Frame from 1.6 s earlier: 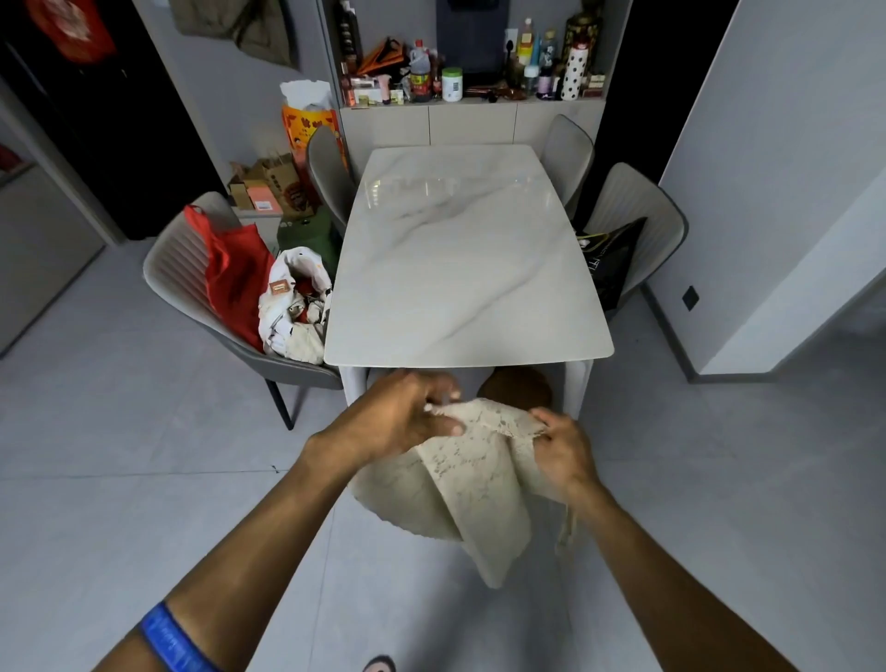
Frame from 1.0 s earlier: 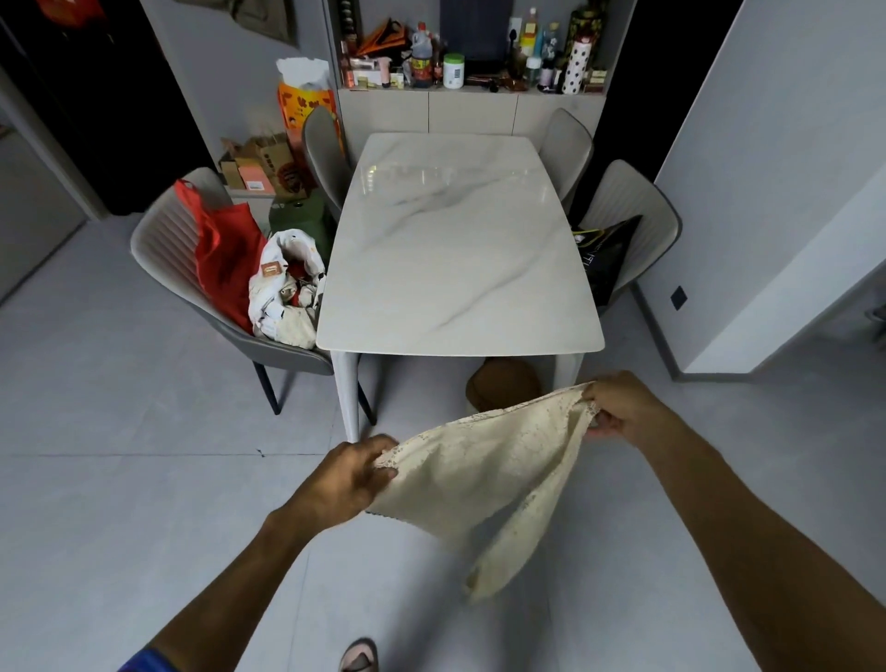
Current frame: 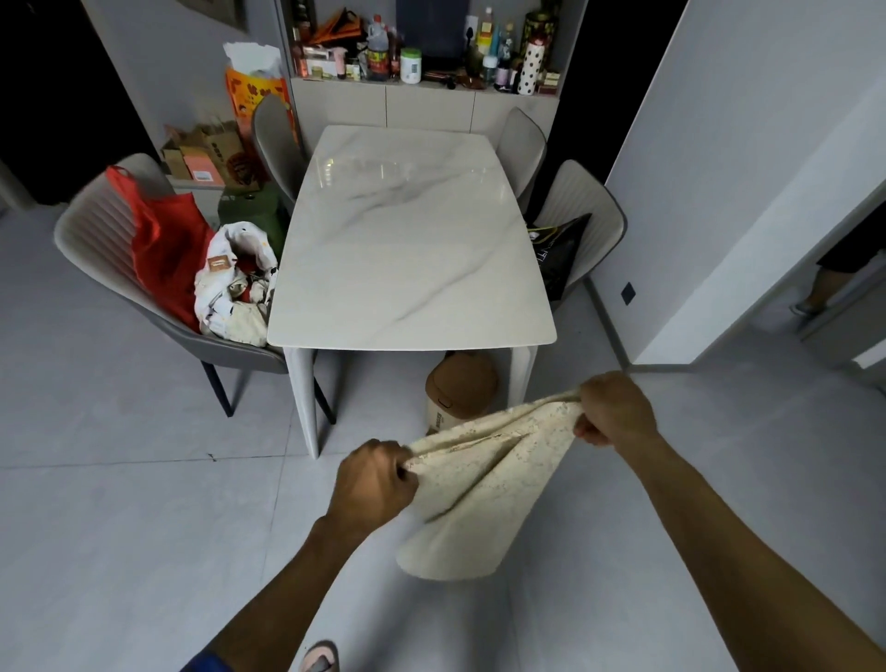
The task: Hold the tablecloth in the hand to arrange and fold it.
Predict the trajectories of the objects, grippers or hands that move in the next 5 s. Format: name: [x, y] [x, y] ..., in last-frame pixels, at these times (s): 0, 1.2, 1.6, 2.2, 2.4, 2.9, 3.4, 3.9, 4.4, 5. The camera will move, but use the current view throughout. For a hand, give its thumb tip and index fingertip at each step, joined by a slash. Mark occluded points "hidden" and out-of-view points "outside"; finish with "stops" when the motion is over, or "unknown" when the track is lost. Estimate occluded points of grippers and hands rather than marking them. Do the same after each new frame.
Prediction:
cream lace tablecloth: [485, 478] [392, 434] [386, 425] [397, 398] [416, 391] [440, 401] [412, 391] [392, 352] [410, 210] [422, 9]
left hand: [404, 470]/[410, 466] [349, 370]/[356, 367] [297, 345]/[300, 337] [287, 331]/[283, 293] [312, 359]/[317, 363] [339, 330]/[347, 332] [322, 275]/[328, 281] [304, 265]/[304, 268] [321, 163]/[326, 166] outside
right hand: [587, 398]/[571, 412] [568, 416]/[550, 413] [532, 400]/[537, 397] [537, 352]/[533, 336] [549, 325]/[547, 310] [587, 304]/[567, 326] [595, 326]/[575, 338] [497, 285]/[503, 263] [503, 153]/[506, 138] outside

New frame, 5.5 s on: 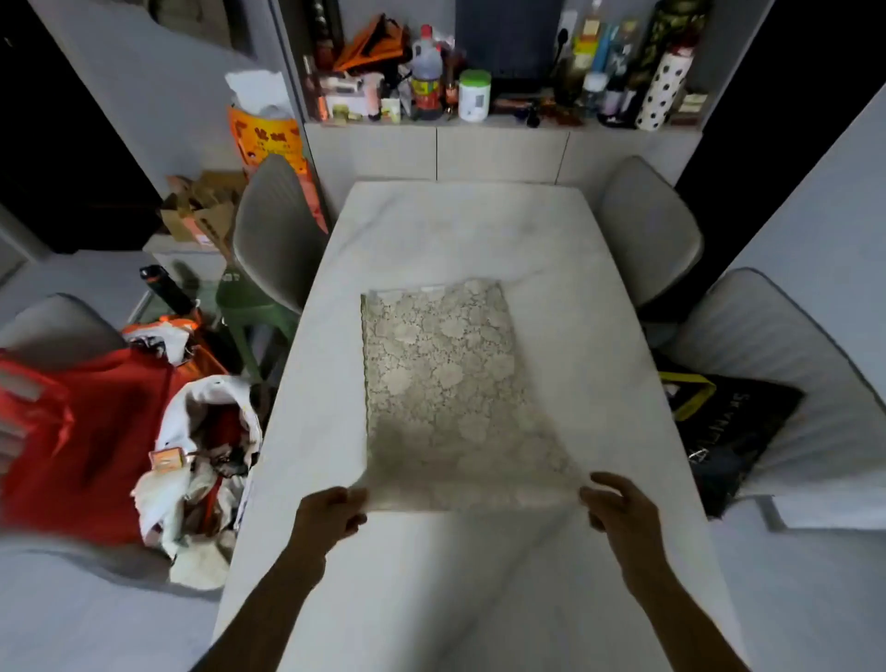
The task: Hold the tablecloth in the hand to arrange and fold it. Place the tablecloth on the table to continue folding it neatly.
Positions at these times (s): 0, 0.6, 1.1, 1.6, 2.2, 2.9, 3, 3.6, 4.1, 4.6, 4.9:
cream lace tablecloth: [454, 399] [451, 438] [451, 435] [452, 448] [452, 454] [442, 512] [443, 507] [444, 504] [447, 548] [442, 486] [446, 495]
left hand: [365, 509]/[359, 518] [352, 555]/[338, 583] [355, 551]/[344, 568] [353, 582]/[348, 586] [351, 584]/[342, 604] [318, 490]/[328, 528] [349, 516]/[343, 535] [349, 599]/[339, 607] [323, 633]/[339, 593] [364, 531]/[350, 503] [360, 547]/[358, 523]
right hand: [579, 508]/[585, 496] [548, 538]/[547, 542] [549, 534]/[559, 536] [553, 561]/[559, 570] [557, 579]/[566, 582] [562, 493]/[554, 518] [537, 507]/[541, 519] [537, 582]/[557, 571] [583, 608]/[572, 575] [518, 492]/[541, 484] [518, 487]/[520, 483]

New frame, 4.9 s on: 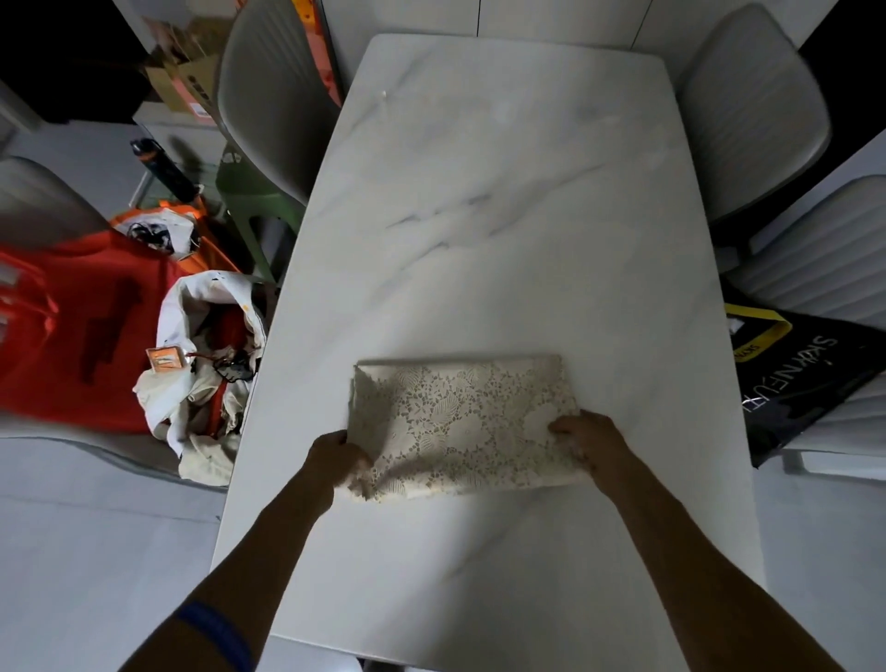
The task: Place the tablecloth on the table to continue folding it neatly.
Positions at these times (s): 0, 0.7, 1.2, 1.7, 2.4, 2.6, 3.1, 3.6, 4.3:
cream lace tablecloth: [464, 427] [483, 419] [473, 440] [468, 457] stops
left hand: [367, 473]/[365, 447] [409, 478]/[415, 470] [429, 497]/[423, 488] [393, 537]/[422, 493] [392, 560]/[441, 506] [417, 533]/[445, 497] [406, 463]/[378, 498] [428, 528]/[417, 456] [473, 478]/[476, 463]
right hand: [547, 426]/[548, 420] [519, 568]/[496, 533] [526, 538]/[526, 511] [559, 535]/[526, 487] [548, 551]/[511, 505] [545, 538]/[513, 498] [521, 467]/[517, 453] [519, 495]/[513, 487] [516, 469]/[522, 480]

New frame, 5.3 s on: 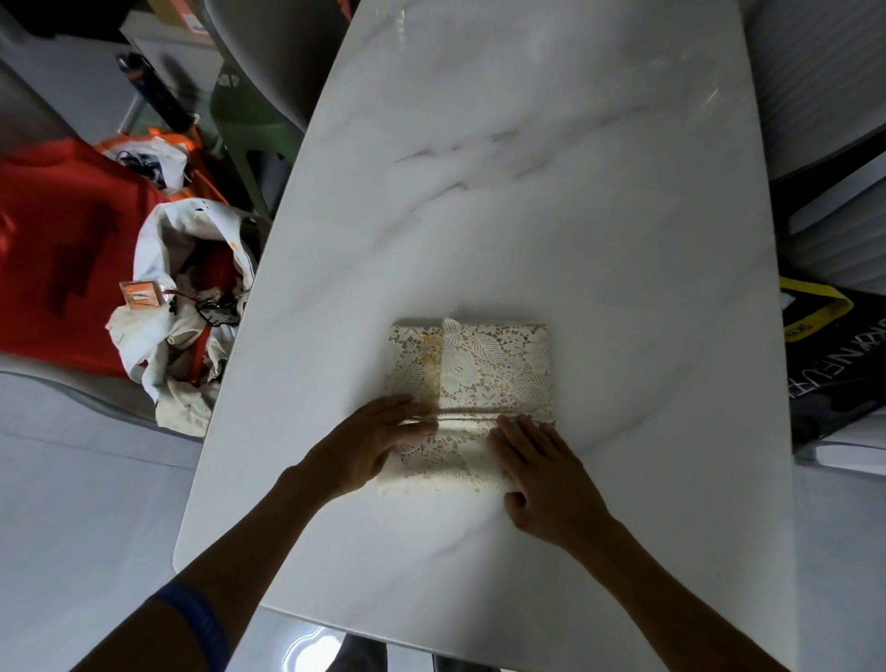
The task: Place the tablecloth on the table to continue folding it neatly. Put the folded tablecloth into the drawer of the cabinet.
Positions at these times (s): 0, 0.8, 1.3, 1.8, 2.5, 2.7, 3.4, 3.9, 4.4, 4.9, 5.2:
cream lace tablecloth: [468, 409] [473, 452] [471, 450] [473, 437] [451, 479] [343, 529] hidden hidden hidden hidden hidden
left hand: [379, 442]/[433, 418] [400, 436]/[387, 465] [396, 430]/[387, 458] [408, 417]/[381, 415] [365, 455]/[368, 454] [192, 534]/[233, 513] unknown
right hand: [519, 491]/[497, 440] [474, 449]/[481, 412] [472, 379]/[484, 382] [466, 434]/[467, 392] [522, 468]/[512, 453] [423, 485]/[424, 458] unknown

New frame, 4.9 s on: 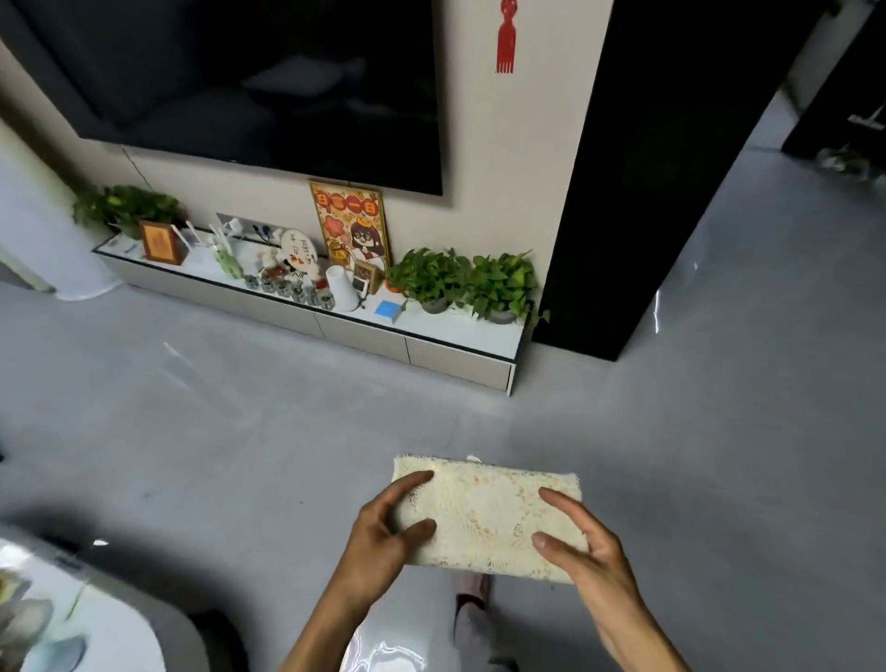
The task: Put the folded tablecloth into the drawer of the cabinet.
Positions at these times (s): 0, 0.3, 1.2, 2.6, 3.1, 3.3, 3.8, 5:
cream lace tablecloth: [487, 518] [437, 371] [432, 381] [437, 352] [442, 352] [441, 360] [443, 386] hidden
light grey cabinet drawer: [458, 364] [458, 364] [458, 364] [434, 358] [428, 361] [419, 362] [419, 362] [434, 348]
left hand: [431, 527]/[434, 480] [401, 372]/[403, 344] [415, 375]/[423, 361] [418, 352]/[422, 338] [424, 354]/[426, 340] [424, 362]/[428, 348] [418, 385]/[433, 370] [433, 372]/[429, 356]
right hand: [529, 542]/[537, 497] [467, 380]/[470, 357] [456, 398]/[452, 390] [469, 375]/[468, 375] [475, 381]/[472, 382] [475, 371]/[466, 373] [459, 393]/[463, 392] [465, 388]/[471, 365]

